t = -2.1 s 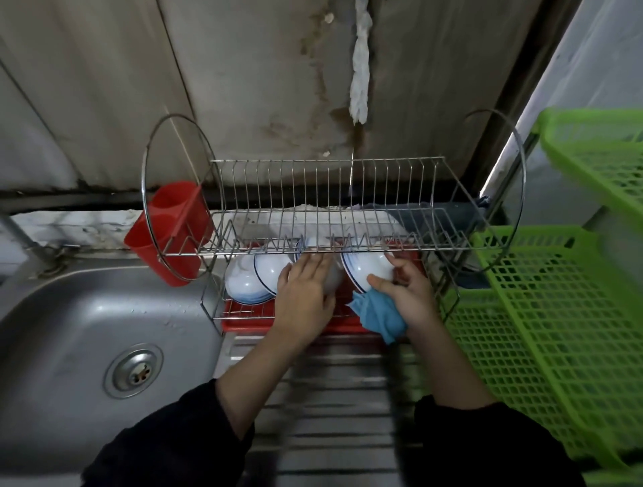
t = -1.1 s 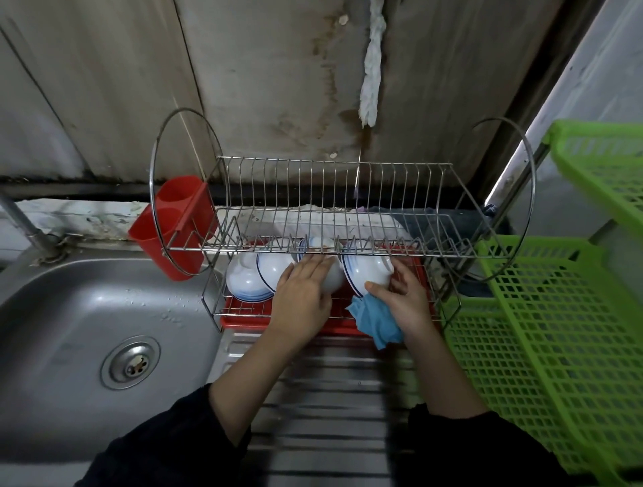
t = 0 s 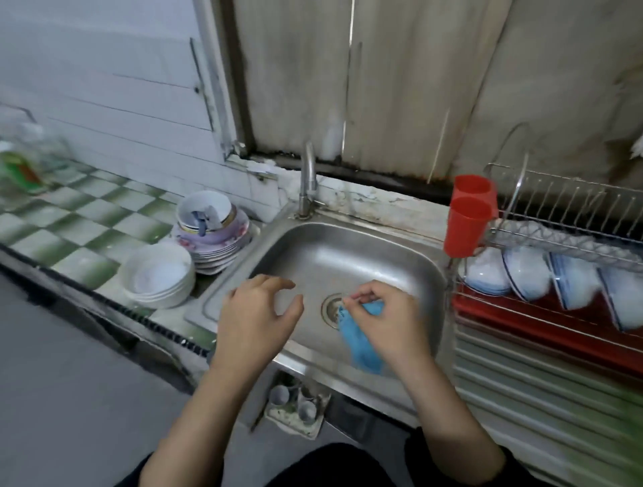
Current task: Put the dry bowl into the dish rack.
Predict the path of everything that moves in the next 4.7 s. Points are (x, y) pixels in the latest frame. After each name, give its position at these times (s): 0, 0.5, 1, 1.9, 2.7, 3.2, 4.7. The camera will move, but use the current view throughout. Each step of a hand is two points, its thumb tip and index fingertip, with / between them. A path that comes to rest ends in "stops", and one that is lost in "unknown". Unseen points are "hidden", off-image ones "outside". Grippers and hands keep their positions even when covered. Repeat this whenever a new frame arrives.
blue cloth: (360, 339) (216, 318) (181, 277) (191, 282) (193, 283) (153, 222) (58, 157)
white bowl with blue stripes: (161, 274) (161, 274) (161, 274) (164, 272) (164, 268) (142, 242) (47, 168)
left hand: (302, 293)/(296, 288) (158, 296)/(160, 294) (136, 274)/(145, 271) (162, 290)/(159, 286) (158, 257)/(167, 263) (131, 227)/(141, 223) (45, 151)/(53, 132)
right hand: (346, 302)/(351, 305) (200, 290)/(201, 290) (158, 258)/(158, 254) (171, 269)/(175, 260) (180, 266)/(178, 252) (144, 223)/(148, 204) (48, 159)/(39, 128)

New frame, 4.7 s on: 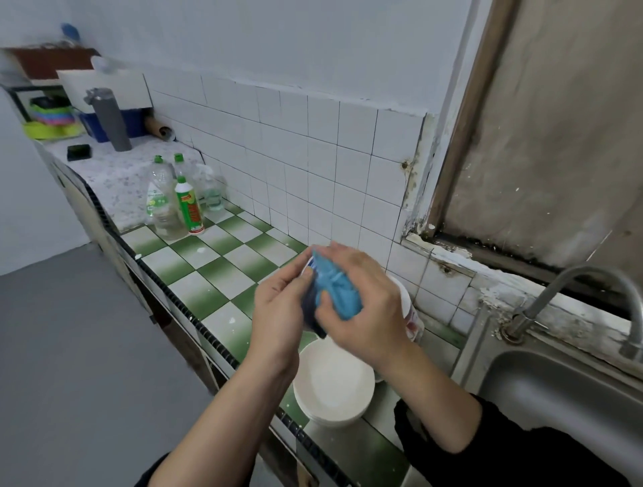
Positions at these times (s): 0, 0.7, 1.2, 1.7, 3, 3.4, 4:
blue cloth: (335, 287) (331, 311) (363, 309) (379, 275) (360, 281) (361, 298) (351, 300)
white bowl with blue stripes: (313, 296) (320, 259) (340, 248) (325, 285) (330, 290) (304, 257) (308, 251)
left hand: (312, 270)/(324, 246) (292, 243)/(294, 223) (300, 232)/(309, 209) (307, 262)/(306, 233) (330, 262)/(342, 245) (263, 230)/(272, 217) (267, 219)/(277, 209)
right hand: (323, 289)/(319, 246) (310, 309)/(349, 269) (376, 291)/(397, 251) (371, 251)/(356, 223) (344, 268)/(343, 237) (351, 281)/(377, 244) (327, 290)/(364, 240)

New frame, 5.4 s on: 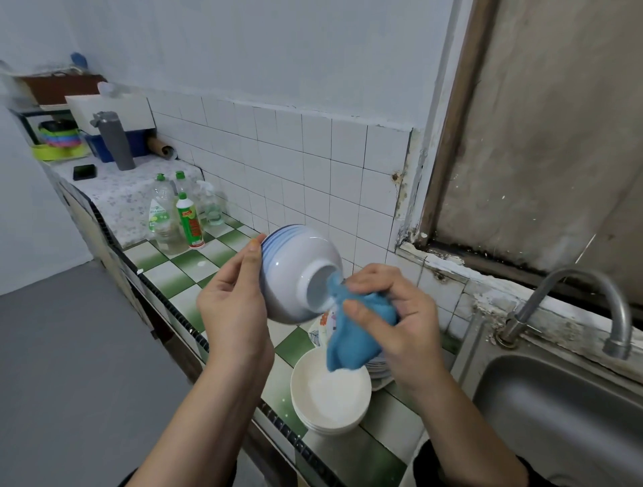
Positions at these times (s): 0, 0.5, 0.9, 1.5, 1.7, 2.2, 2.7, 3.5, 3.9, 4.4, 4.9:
blue cloth: (357, 327) (393, 285) (393, 304) (328, 281) (310, 310) (312, 321) (311, 341) (323, 332) (331, 339) (337, 337) (313, 290)
white bowl with blue stripes: (299, 273) (335, 303) (329, 309) (327, 302) (316, 299) (317, 310) (311, 321) (321, 337) (312, 326) (325, 316) (315, 300)
left hand: (252, 243)/(261, 237) (317, 268)/(324, 249) (343, 338)/(305, 265) (375, 369)/(311, 242) (349, 363)/(301, 239) (361, 372)/(297, 249) (347, 393)/(298, 261) (339, 395)/(310, 283) (339, 391)/(301, 274) (359, 381)/(309, 256) (353, 350)/(295, 252)
right hand: (341, 307)/(347, 290) (389, 248)/(391, 245) (394, 267)/(391, 254) (308, 290)/(331, 245) (283, 314)/(284, 283) (286, 302)/(281, 287) (298, 357)/(274, 328) (334, 323)/(294, 341) (328, 342)/(294, 334) (333, 331)/(303, 322) (297, 297)/(288, 264)

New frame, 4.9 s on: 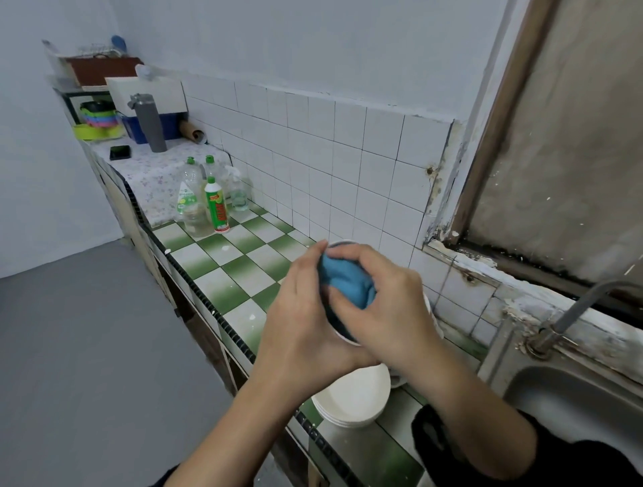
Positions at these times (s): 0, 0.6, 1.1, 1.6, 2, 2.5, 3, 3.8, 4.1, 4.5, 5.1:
blue cloth: (347, 283) (332, 287) (340, 274) (333, 305) (336, 303) (328, 296) (352, 292) (349, 317) (339, 314) (336, 317) (316, 304)
white bowl with blue stripes: (348, 293) (329, 286) (323, 288) (333, 300) (334, 308) (330, 309) (321, 298) (328, 297) (332, 302) (325, 293) (322, 300)
left hand: (385, 348)/(329, 243) (368, 341)/(311, 235) (360, 344)/(304, 240) (367, 357)/(314, 250) (366, 364)/(317, 252) (367, 362)/(317, 250) (363, 361)/(308, 246) (367, 369)/(315, 240) (376, 374)/(324, 247) (370, 354)/(306, 238) (354, 354)/(304, 251)
right hand: (330, 290)/(323, 255) (322, 283)/(323, 257) (343, 285)/(320, 270) (325, 306)/(306, 286) (317, 299)/(310, 272) (315, 295)/(304, 271) (354, 293)/(336, 260) (329, 312)/(308, 303) (337, 332)/(301, 288) (337, 326)/(298, 295) (295, 319)/(284, 277)

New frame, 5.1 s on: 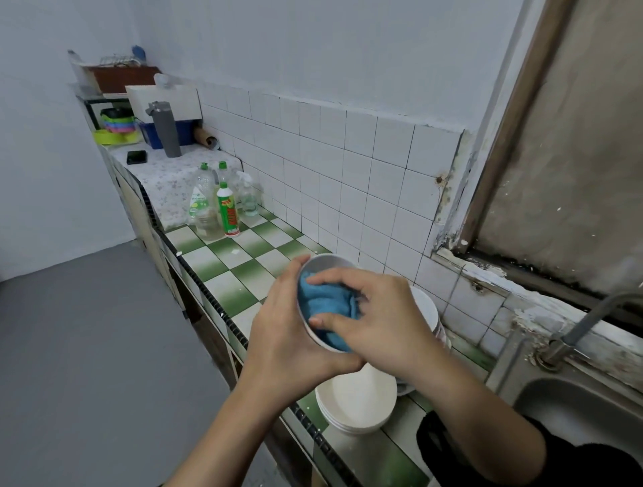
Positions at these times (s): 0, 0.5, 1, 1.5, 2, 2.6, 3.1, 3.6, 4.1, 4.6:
blue cloth: (328, 306) (321, 314) (318, 297) (311, 305) (320, 314) (323, 299) (330, 325) (321, 355) (295, 332) (288, 327)
white bowl with blue stripes: (334, 302) (326, 304) (320, 302) (315, 295) (322, 298) (320, 301) (321, 323) (314, 339) (299, 326) (293, 320)
left hand: (363, 356)/(317, 254) (354, 356)/(309, 255) (352, 349)/(307, 258) (352, 345)/(299, 246) (365, 350)/(305, 243) (368, 354)/(302, 247) (364, 376)/(306, 267) (352, 394)/(303, 285) (341, 376)/(285, 274) (338, 371)/(277, 268)
right hand: (306, 320)/(297, 279) (312, 318)/(289, 289) (304, 299)/(293, 273) (306, 309)/(289, 284) (324, 317)/(305, 299) (341, 296)/(305, 298) (330, 310)/(306, 296) (310, 345)/(290, 328) (290, 319)/(276, 297) (283, 318)/(272, 295)

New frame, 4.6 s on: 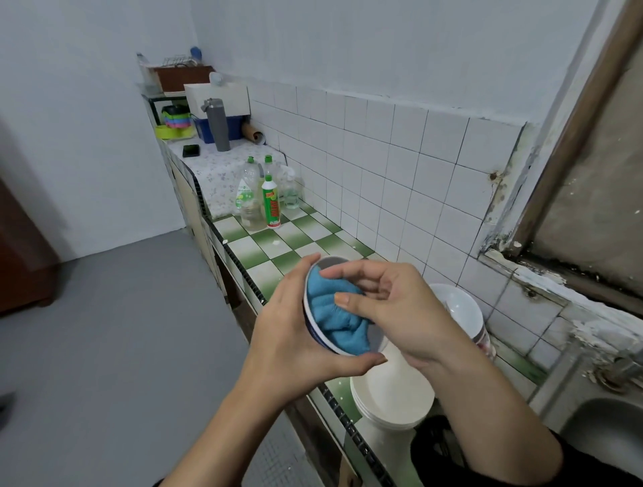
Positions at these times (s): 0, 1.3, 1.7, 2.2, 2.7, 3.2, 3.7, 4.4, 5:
blue cloth: (337, 312) (363, 319) (353, 311) (367, 306) (355, 292) (361, 305) (374, 273) (421, 307) hidden
white bowl with blue stripes: (342, 306) (349, 292) (348, 281) (354, 287) (344, 291) (329, 303) (304, 279) (367, 241) outside
left hand: (385, 359)/(326, 256) (378, 346)/(345, 241) (384, 334)/(340, 229) (391, 339)/(342, 235) (379, 337)/(326, 242) (368, 350)/(313, 260) (315, 263)/(305, 259) (375, 324)/(323, 181) outside
right hand: (331, 304)/(323, 279) (368, 309)/(338, 324) (353, 300)/(327, 301) (357, 291)/(338, 294) (358, 271)/(340, 270) (362, 282)/(351, 257) (344, 314)/(335, 242) (371, 281)/(419, 238) unknown

